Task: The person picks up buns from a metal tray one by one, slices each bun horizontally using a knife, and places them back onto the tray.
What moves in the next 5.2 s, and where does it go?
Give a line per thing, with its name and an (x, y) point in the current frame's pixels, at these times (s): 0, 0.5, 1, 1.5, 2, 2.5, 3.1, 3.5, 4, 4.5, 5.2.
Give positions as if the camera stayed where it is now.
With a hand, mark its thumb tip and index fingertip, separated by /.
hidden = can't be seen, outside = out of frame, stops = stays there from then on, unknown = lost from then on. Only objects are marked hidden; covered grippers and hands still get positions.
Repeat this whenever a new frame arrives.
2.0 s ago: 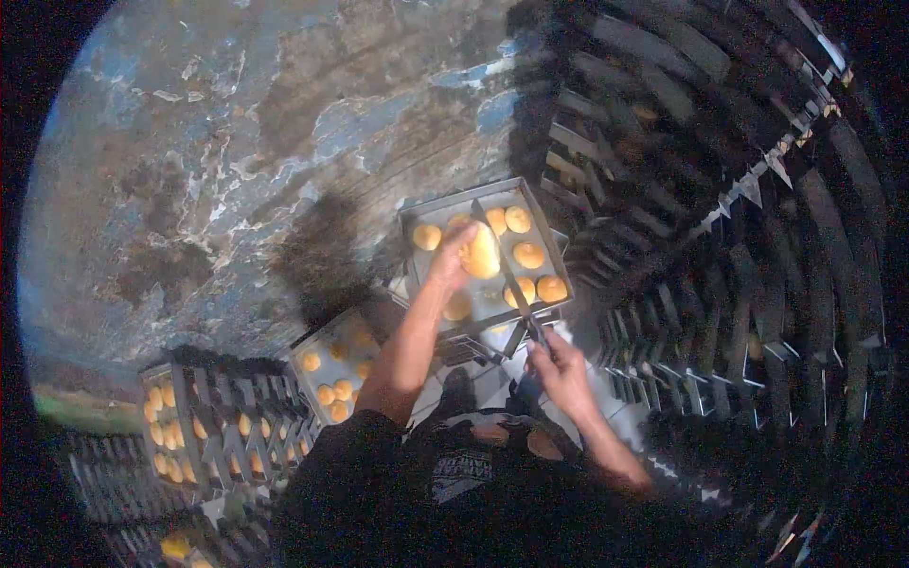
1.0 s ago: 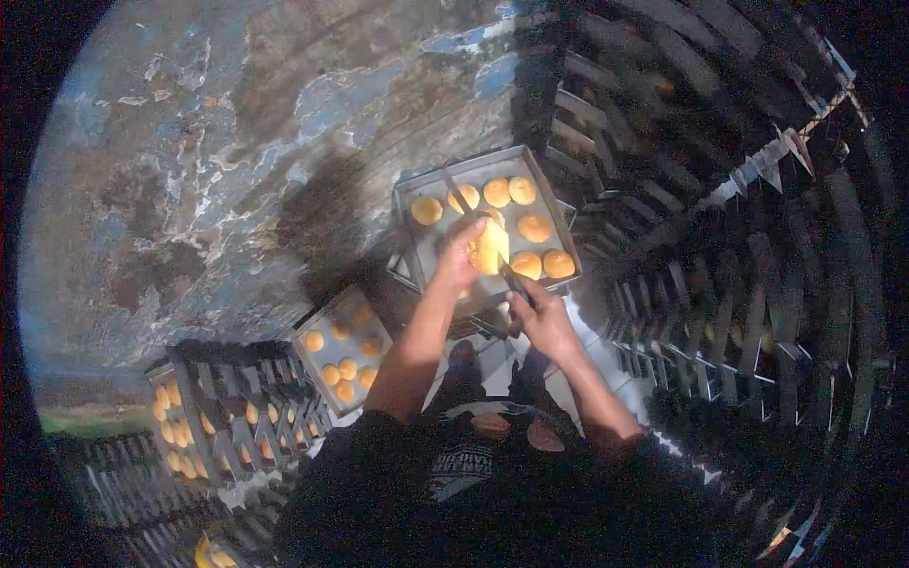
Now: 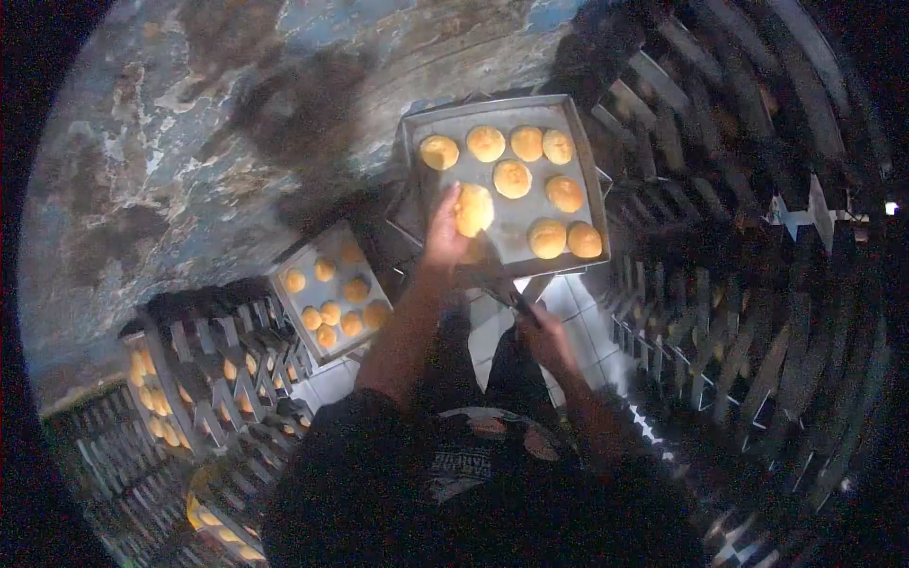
long serrated knife: (498, 278) (546, 305) (573, 272) (582, 279) (600, 284) (608, 289) (590, 305) (576, 308) (559, 280) (526, 268) (553, 348)
round golden bun: (473, 210) (452, 184) stops
round golden bun: hidden (472, 244) (510, 223) (536, 207) (564, 247) (568, 259) (547, 259) (542, 272) (551, 276) (525, 260) (469, 223)
left hand: (455, 185)/(471, 185) (479, 247)/(461, 231) (483, 205)/(500, 196) (482, 159)/(515, 154) (526, 189)/(551, 188) (542, 211)/(551, 184) (541, 220)/(530, 182) (536, 228)/(541, 206) (541, 233)/(546, 222) (509, 223)/(517, 213) (462, 219)/(455, 211)
right hand: (522, 319)/(519, 304) (559, 365)/(559, 359) (580, 329)/(572, 316) (590, 363)/(598, 326) (598, 363)/(608, 325) (613, 365)/(620, 330) (609, 379)/(605, 350) (599, 386)/(595, 362) (576, 353)/(573, 326) (546, 319)/(540, 294) (565, 386)/(565, 377)

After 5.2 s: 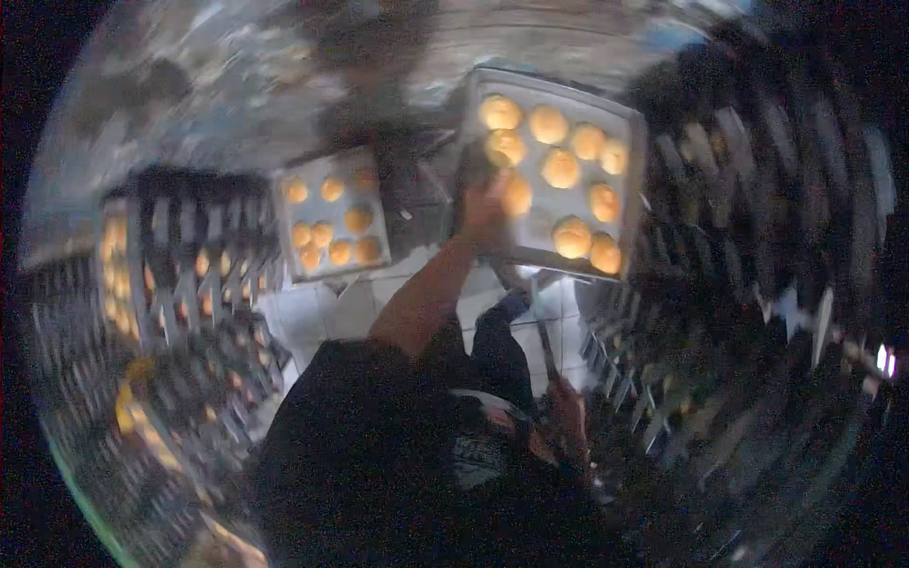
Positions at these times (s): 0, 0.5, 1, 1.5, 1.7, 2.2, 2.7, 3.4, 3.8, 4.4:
long serrated knife: (545, 345) (503, 328) (451, 306) (390, 280) (377, 266) (409, 261) (396, 273) (602, 311) (641, 315) (624, 308)
square metal tray with ten buns: (551, 173) (545, 177) (423, 239) (324, 253) (319, 237) (332, 225) (324, 220) stops
round golden bun: (504, 148) (498, 151) (364, 256) (290, 287) (286, 267) (302, 242) stops
round golden bun: (513, 195) (478, 204) (380, 313) (315, 315) (304, 290) (317, 262) (307, 255) (336, 266) (336, 266) hidden
round golden bun: hidden hidden hidden (529, 247) (529, 247) (529, 247) (529, 247) (537, 248) (555, 247) (591, 203)
left hand: (504, 187)/(500, 177) (463, 220)/(453, 220) (388, 337)/(394, 338) (338, 348)/(345, 348) (328, 323)/(338, 326) (335, 302)/(335, 302) (322, 276)/(313, 287) (540, 253)/(528, 236) (559, 255)/(558, 239) (578, 163)/(608, 173)
right hand: (545, 387)/(546, 378) (568, 370)/(569, 356) (531, 340)/(529, 319) (423, 321)/(424, 310) (405, 309)/(411, 302) (431, 298)/(435, 295) (422, 318)/(427, 316) (599, 368)/(593, 362) (618, 372)/(611, 366) (582, 381)/(617, 350)

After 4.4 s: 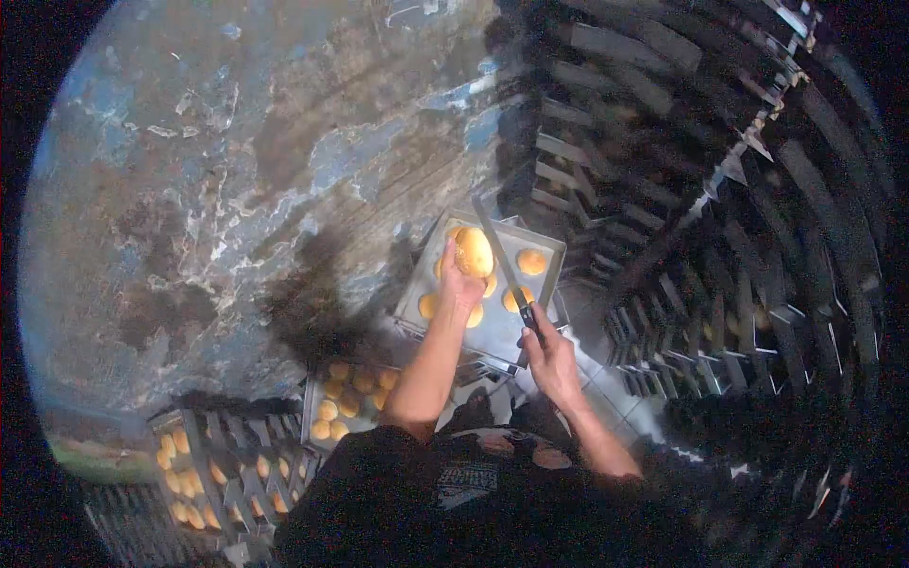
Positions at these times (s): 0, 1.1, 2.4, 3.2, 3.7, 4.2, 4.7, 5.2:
long serrated knife: (510, 277) (548, 285) (567, 292) (599, 388) (572, 513) (539, 567) (536, 543) (502, 407)
round golden bun: (473, 253) (508, 253) (529, 273) (586, 316) (582, 411) (562, 461) (549, 463) (505, 376)
left hand: (448, 238)/(470, 232) (504, 235)/(514, 227) (516, 238)/(531, 248) (587, 289)/(601, 302) (586, 393)/(596, 398) (571, 449)/(583, 451) (542, 452)/(560, 451) (476, 355)/(502, 357)
right hand: (527, 333)/(535, 304) (568, 341)/(573, 316) (565, 316)/(573, 289) (574, 423)/(597, 404) (538, 536)/(571, 522) outside (506, 567)/(532, 553) (502, 447)/(513, 429)

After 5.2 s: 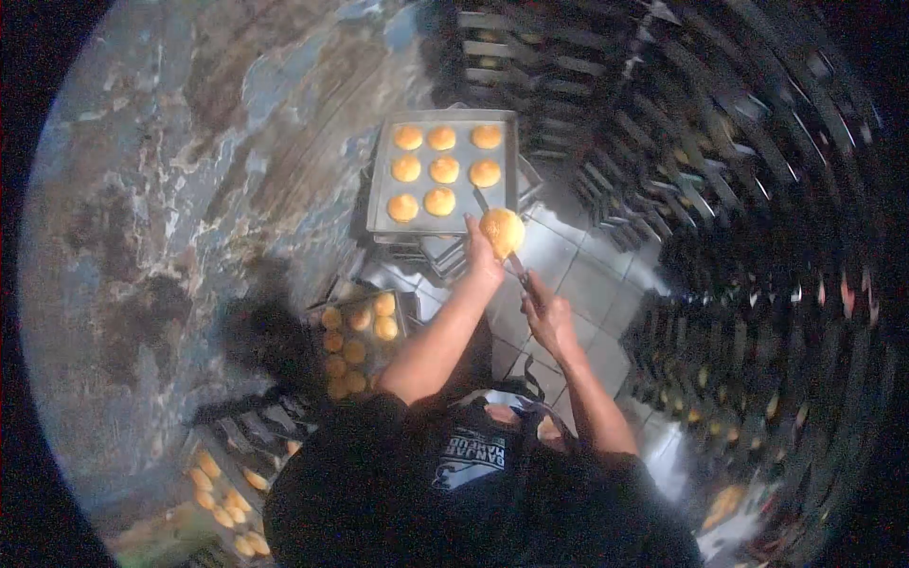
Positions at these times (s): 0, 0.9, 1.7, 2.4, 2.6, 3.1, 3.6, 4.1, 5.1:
long serrated knife: (510, 256) (526, 237) (477, 117) (489, 115) (488, 110) (501, 127) (510, 143) (503, 151) (511, 222)
round golden bun: (500, 233) (480, 214) stops
round golden bun: (439, 202) (439, 192) (416, 115) (446, 118) (454, 117) (451, 121) (453, 128) (467, 134) (449, 203)
left hand: (464, 215)/(490, 213) (455, 197)/(435, 193) (377, 117)/(400, 105) (422, 104)/(432, 101) (436, 102)/(446, 99) (437, 99)/(441, 100) (431, 111)/(439, 110) (443, 116)/(449, 116) (418, 208)/(395, 205)
right hand: (526, 299)/(530, 277) (545, 267)/(547, 258) (526, 150)/(513, 130) (537, 150)/(524, 129) (525, 136)/(513, 113) (545, 160)/(532, 135) (557, 169)/(542, 152) (538, 169)/(524, 152) (555, 243)/(549, 234)

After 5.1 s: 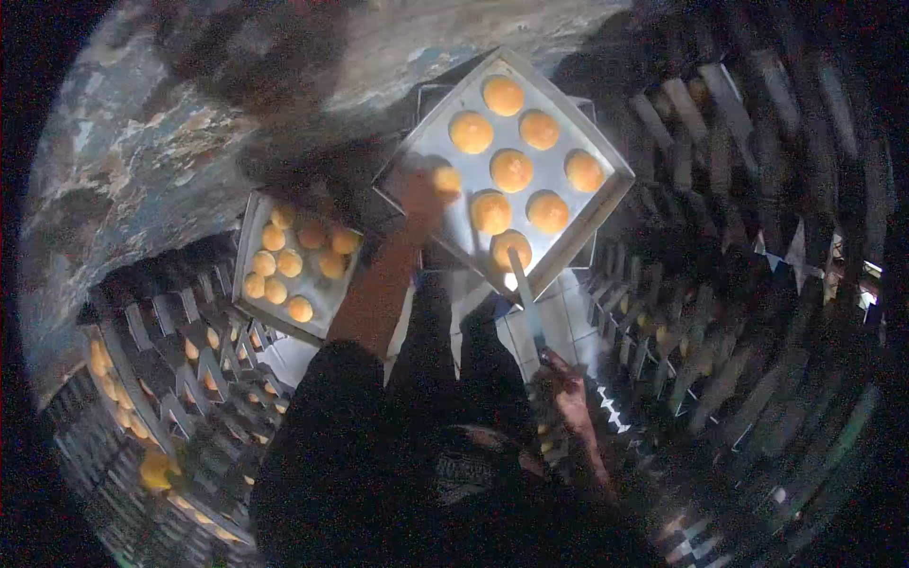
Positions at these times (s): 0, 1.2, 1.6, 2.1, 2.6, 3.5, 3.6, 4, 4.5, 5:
long serrated knife: (531, 312) (654, 426) (644, 418) (613, 413) (546, 342) (506, 293) (511, 298) (544, 290) (616, 339) (632, 386)
round golden bun: (442, 183) (592, 333) (597, 392) (581, 368) (509, 280) (437, 185) stops
round golden bun: (470, 132) (470, 132) (470, 132) (470, 132) (470, 132) (470, 132) (470, 132) (489, 148) (551, 238) (580, 272)
left hand: (452, 194)/(429, 169) (581, 320)/(617, 292) (617, 384)/(627, 353) (595, 348)/(601, 326) (500, 242)/(515, 229) (443, 148)/(430, 145) (462, 130)/(443, 124) (504, 149)/(486, 133) (519, 200)/(569, 189) (557, 254)/(599, 232)
right hand: (550, 380)/(553, 361) (644, 460)/(663, 432) (639, 464)/(651, 425) (616, 450)/(627, 408) (570, 406)/(576, 361) (524, 359)/(525, 339) (526, 357)/(523, 341) (547, 358)/(547, 338) (607, 414)/(620, 372) (617, 440)/(635, 409)

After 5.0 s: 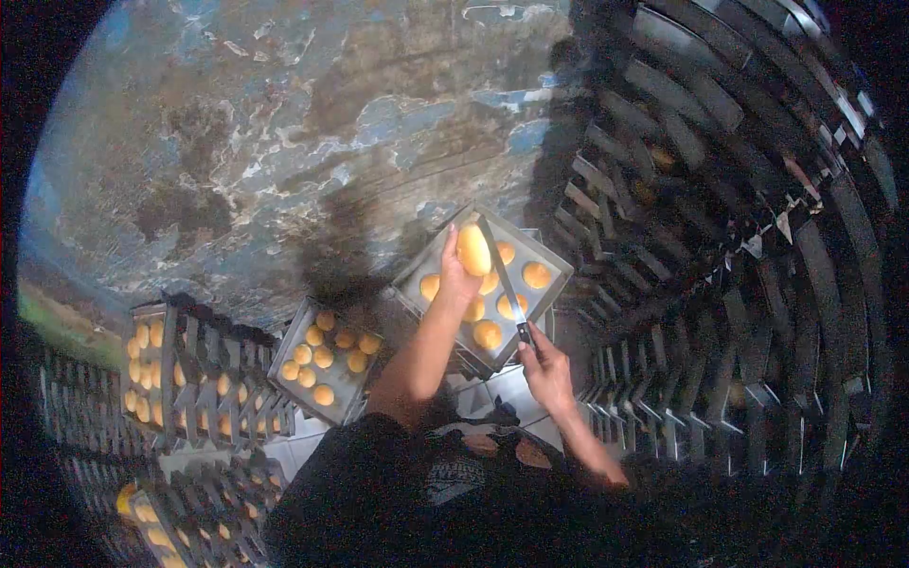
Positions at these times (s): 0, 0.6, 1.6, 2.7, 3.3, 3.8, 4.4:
long serrated knife: (508, 288) (514, 270) (515, 295) (472, 293) (513, 390) (525, 357) (512, 264)
round golden bun: (474, 250) (495, 274) (481, 279) (461, 274) (451, 258) (453, 260) hidden
round golden bun: (487, 280) (487, 280) (487, 280) (487, 280) (487, 280) (487, 284) (475, 243)
left hand: (449, 225)/(473, 225) (478, 242)/(495, 249) (479, 251)/(484, 252) (448, 246)/(459, 250) (453, 243)/(449, 240) (492, 292)/(491, 275) (452, 219)/(474, 222)
right hand: (524, 345)/(531, 322) (528, 322)/(533, 300) (534, 333)/(532, 311) (485, 323)/(486, 307) (525, 432)/(523, 430) (524, 383)/(524, 380) (525, 315)/(527, 297)

